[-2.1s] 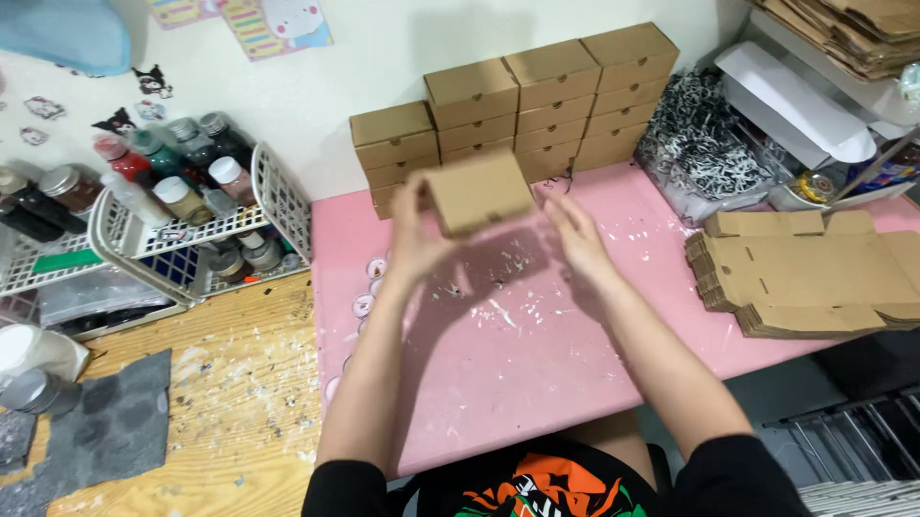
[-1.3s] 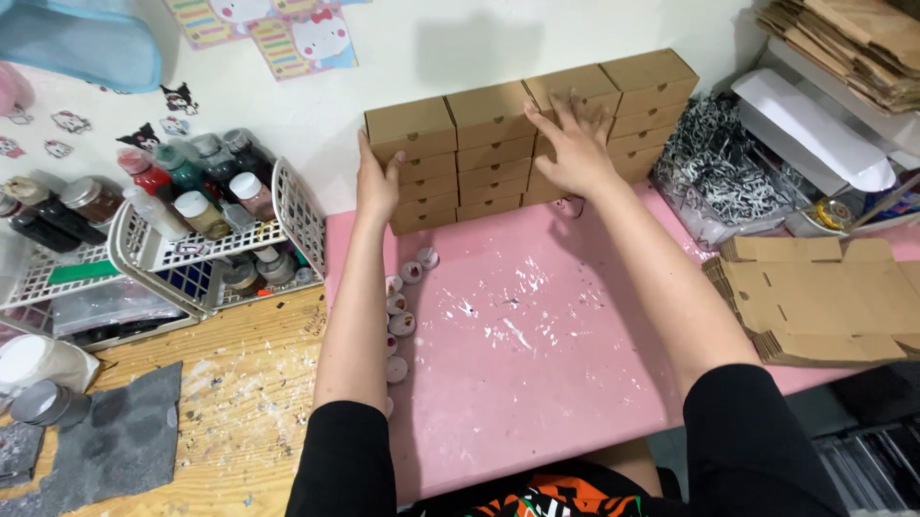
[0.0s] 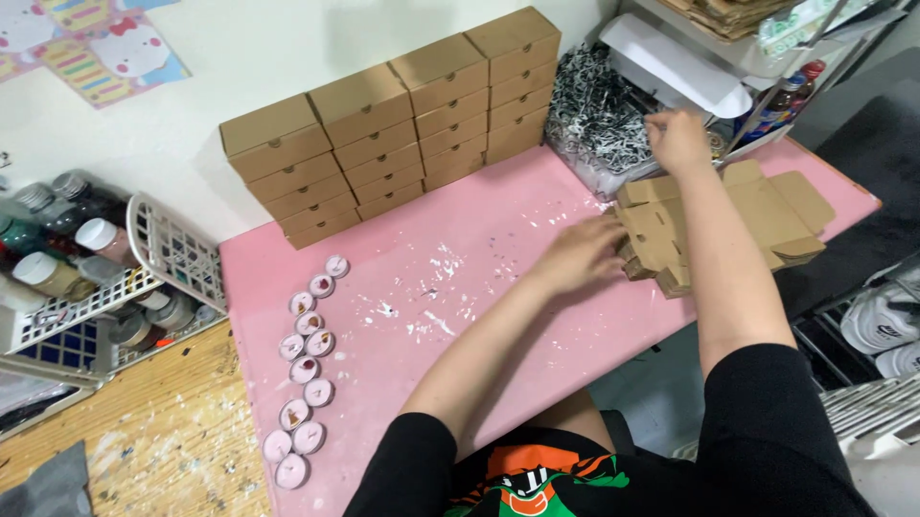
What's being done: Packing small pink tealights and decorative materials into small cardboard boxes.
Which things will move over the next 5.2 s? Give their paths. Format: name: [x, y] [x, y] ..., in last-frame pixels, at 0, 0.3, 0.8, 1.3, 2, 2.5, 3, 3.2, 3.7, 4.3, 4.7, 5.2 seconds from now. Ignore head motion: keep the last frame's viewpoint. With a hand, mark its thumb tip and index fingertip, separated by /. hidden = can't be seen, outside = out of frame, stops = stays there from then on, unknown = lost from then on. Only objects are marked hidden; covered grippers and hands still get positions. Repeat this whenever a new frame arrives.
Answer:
small brown cardboard box: [740, 218] [740, 218] [731, 236] [696, 263] [633, 210] [487, 284] [495, 274] [494, 256] [476, 255] [465, 253] [471, 265] [460, 259]
stack of flat cardboard box blanks: [737, 225] [741, 226] [727, 243] [690, 269] [708, 259] stops
left hand: [619, 266]/[626, 227] [651, 278]/[652, 268] [639, 287]/[646, 279] [589, 301]/[581, 240] [572, 262]/[581, 268] [437, 276]/[411, 249] [470, 336]/[427, 250] [472, 354]/[412, 250] [474, 311]/[424, 278] [464, 312]/[419, 253] [476, 320]/[449, 270] [476, 306]/[424, 257]
right hand: [651, 129]/[649, 122] [651, 139]/[648, 132] [623, 244]/[633, 230] [573, 255]/[593, 254] [612, 226]/[608, 201] [503, 298]/[495, 290] [527, 247]/[526, 237] [536, 234]/[533, 226] [525, 252]/[516, 244] [532, 242]/[515, 224] [523, 248]/[496, 242] [504, 282]/[498, 236]

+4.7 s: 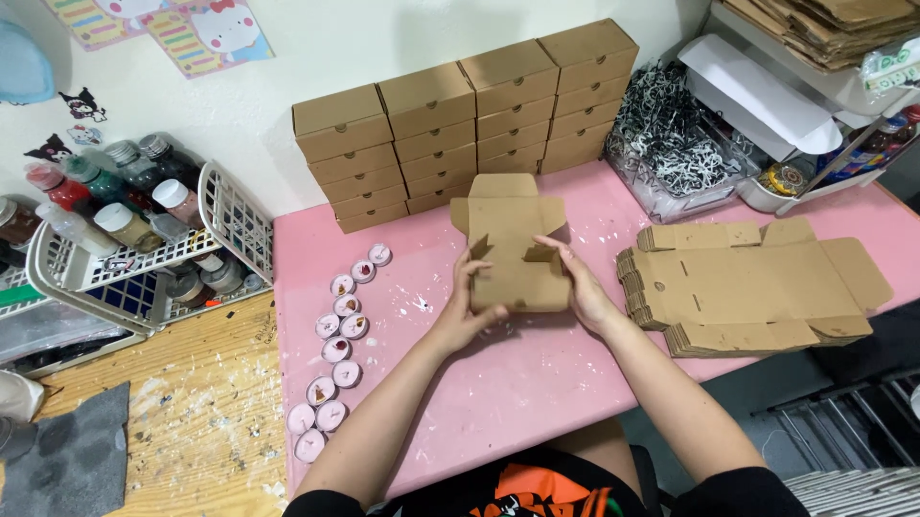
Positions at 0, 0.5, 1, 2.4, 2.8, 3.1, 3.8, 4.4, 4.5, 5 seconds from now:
small brown cardboard box: [513, 254] [505, 246] [509, 239] [522, 258] [539, 255] [555, 258] stops
handful of black and white shredded paper: hidden hidden hidden hidden hidden hidden [705, 139] [688, 132] [688, 134] [682, 127]
left hand: [508, 312]/[489, 260] [510, 299]/[466, 243] [495, 285]/[468, 254] [494, 280]/[475, 251] [509, 272]/[491, 243] [580, 241]/[574, 219] [682, 158]/[695, 132] [650, 125]/[656, 114] [678, 159]/[670, 105] [653, 120]/[656, 103]
right hand: [565, 249]/[538, 240] [541, 280]/[542, 234] [543, 284]/[550, 228] [549, 276]/[564, 238] [587, 254]/[622, 230] [692, 171]/[722, 135] [709, 140]/[715, 124] [718, 159]/[718, 134] [708, 159]/[704, 132] [707, 163]/[730, 101]

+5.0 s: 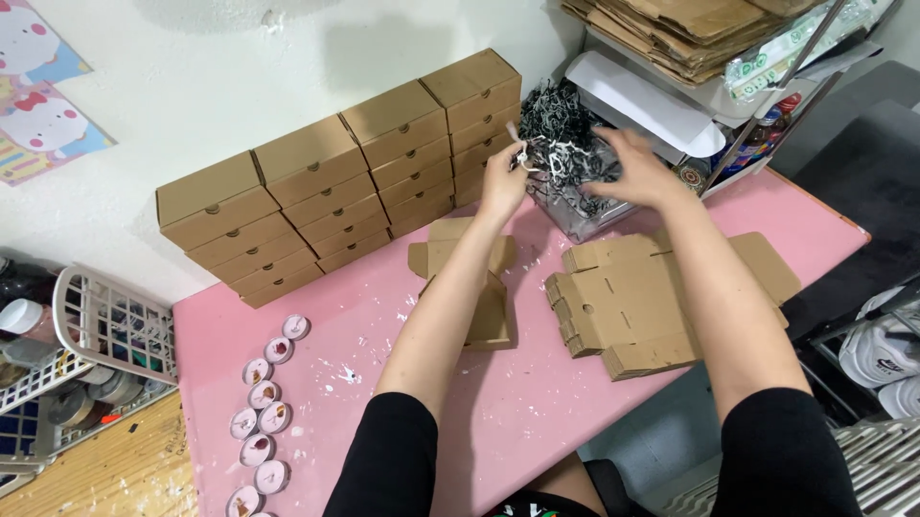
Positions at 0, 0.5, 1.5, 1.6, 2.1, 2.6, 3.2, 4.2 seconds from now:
handful of black and white shredded paper: [558, 161] [441, 217] [432, 359] [426, 359] [438, 353] [434, 342] [431, 333] [431, 350]
left hand: [529, 158]/[529, 141] [431, 201]/[442, 189] [431, 356]/[458, 300] [441, 358]/[454, 288] [443, 340]/[449, 333] [475, 339]/[462, 345] [471, 335]/[461, 337] [465, 337]/[456, 317]
right hand: [587, 192]/[594, 131] [612, 183]/[613, 154] [487, 321]/[466, 302] [467, 342]/[446, 307] [480, 343]/[468, 331] [571, 203]/[566, 189] [552, 212]/[560, 194] [574, 178]/[569, 166]

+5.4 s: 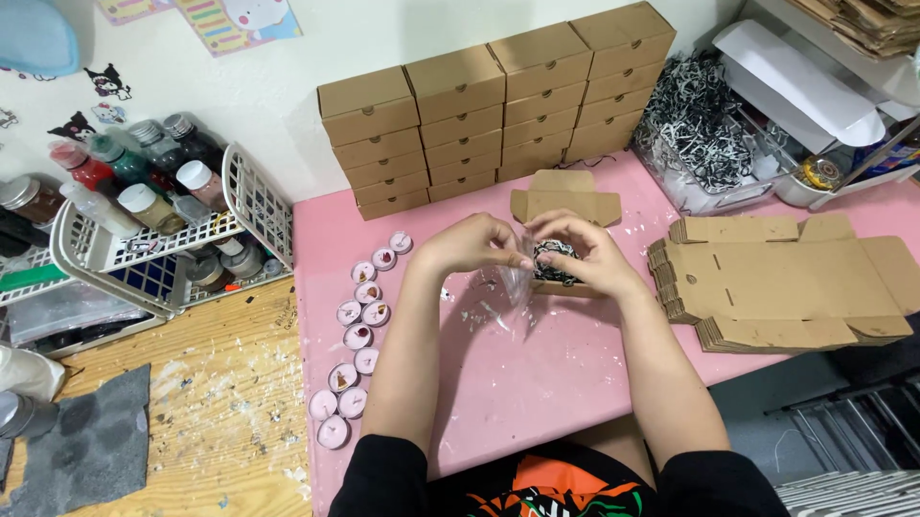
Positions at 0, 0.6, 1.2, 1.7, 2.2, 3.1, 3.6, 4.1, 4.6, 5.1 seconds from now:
small clear plastic bag: [515, 284] [515, 276] [512, 276] [489, 253] [422, 218] [464, 227] [499, 277] [506, 267] [560, 210] [561, 237]
small pink tealight: [401, 241] [401, 241] [401, 241] [401, 241] [401, 241] [508, 187] [513, 215] [508, 277] [562, 232] [580, 240]
left hand: [525, 268]/[504, 264] [524, 266]/[525, 247] [531, 248]/[531, 239] [491, 218]/[481, 211] [426, 200]/[430, 187] [461, 208]/[464, 201] [508, 245]/[517, 242] [514, 231]/[520, 230] [546, 187]/[546, 181] [524, 216]/[508, 200]
right hand: [541, 261]/[533, 241] [540, 256]/[541, 257] [544, 256]/[540, 238] [524, 272]/[519, 275] [459, 297]/[450, 277] [514, 210]/[512, 153] [533, 223]/[502, 188] [545, 231]/[519, 203] [571, 246]/[565, 225] [586, 236]/[579, 215]

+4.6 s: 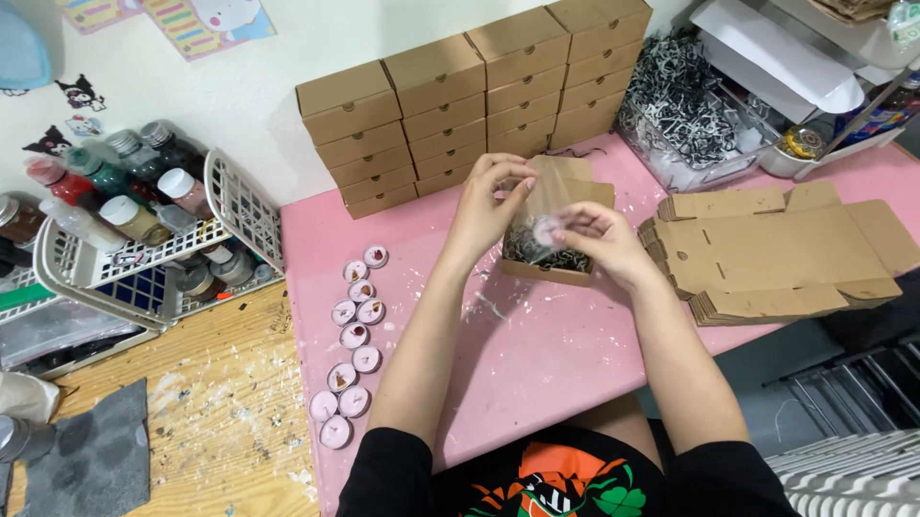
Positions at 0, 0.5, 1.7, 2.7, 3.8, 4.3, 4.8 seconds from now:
small brown cardboard box: [553, 237] [548, 229] [554, 237] [539, 228] [531, 221] [529, 202] [528, 205]
small clear plastic bag: [543, 208] [548, 235] [548, 238] [548, 238] hidden hidden hidden
small pink tealight: [548, 230] [567, 236] [561, 233] [561, 233] hidden hidden hidden
left hand: [531, 182]/[531, 176] [511, 213]/[495, 196] [538, 289]/[513, 217] [530, 258]/[488, 209] [505, 229]/[494, 208] [503, 228]/[478, 188] [502, 224]/[480, 194]
right hand: [561, 240]/[554, 219] [575, 229]/[566, 208] [587, 218]/[589, 217] [563, 240]/[566, 202] [562, 218]/[560, 196] [562, 217]/[572, 183] [569, 204]/[567, 202]

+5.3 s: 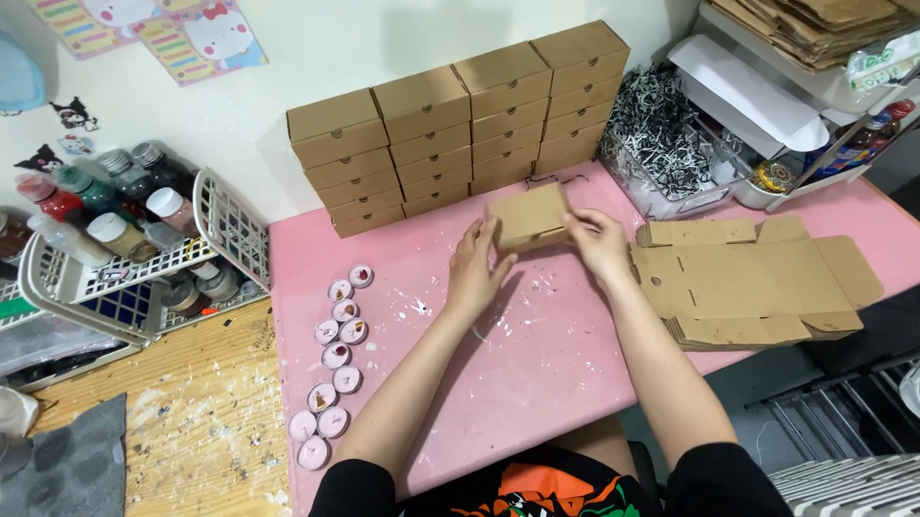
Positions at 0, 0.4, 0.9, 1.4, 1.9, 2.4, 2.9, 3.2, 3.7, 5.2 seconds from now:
small brown cardboard box: [529, 218] [519, 221] [527, 209] [595, 166] [578, 169] [572, 171] [589, 163] [589, 165] [588, 192] [588, 192]
flat cardboard box blank: [755, 277] [755, 277] [755, 277] [755, 277] [755, 277] [755, 277] [755, 277] [755, 277] [772, 300] [520, 296]
black paper strand: [558, 180] [544, 167] [583, 162] hidden hidden hidden hidden hidden hidden hidden
left hand: [517, 261]/[495, 213] [504, 258]/[498, 224] [499, 239]/[507, 209] [561, 194]/[573, 160] [549, 200]/[551, 175] [544, 210]/[550, 177] [560, 204]/[569, 166] [561, 205]/[571, 164] [620, 289]/[631, 267] [513, 389]/[465, 283]
right hand: [570, 212]/[568, 210] [571, 182]/[562, 155] [605, 165]/[599, 166] [714, 146]/[717, 135] [635, 147]/[624, 133] [618, 131]/[615, 122] [694, 128]/[712, 119] [678, 144]/[693, 128] [640, 270]/[653, 277] [570, 293]/[575, 256]

